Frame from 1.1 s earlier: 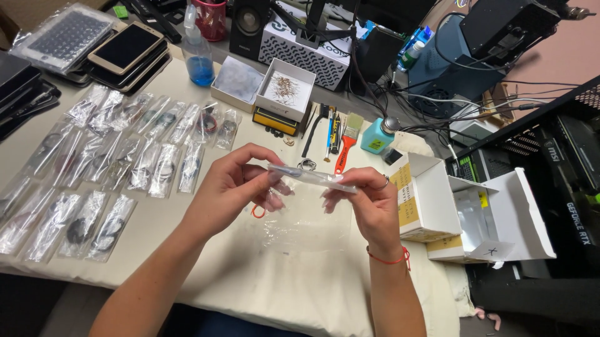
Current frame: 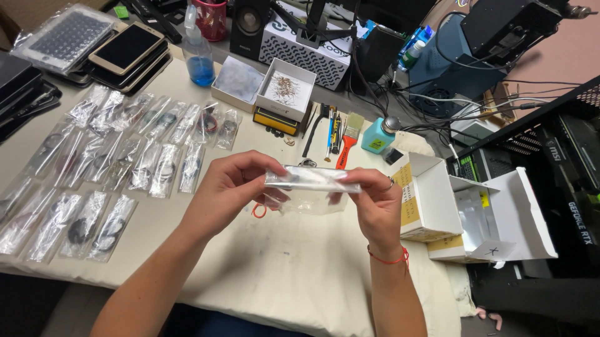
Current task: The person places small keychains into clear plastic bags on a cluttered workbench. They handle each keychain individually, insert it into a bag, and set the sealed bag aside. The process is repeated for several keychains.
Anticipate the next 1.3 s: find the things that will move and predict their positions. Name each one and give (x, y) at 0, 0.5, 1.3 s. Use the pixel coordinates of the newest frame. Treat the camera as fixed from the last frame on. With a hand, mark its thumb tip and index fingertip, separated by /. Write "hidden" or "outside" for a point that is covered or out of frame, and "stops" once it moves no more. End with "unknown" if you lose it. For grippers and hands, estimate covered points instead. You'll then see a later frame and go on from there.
clear plastic bag with keychain: (311, 182) (308, 176) (278, 167)
left hand: (275, 180)/(285, 173) (281, 184)/(282, 167) (263, 181)/(258, 171)
right hand: (344, 185)/(340, 179) (334, 187)/(335, 177) (296, 160)/(301, 156)

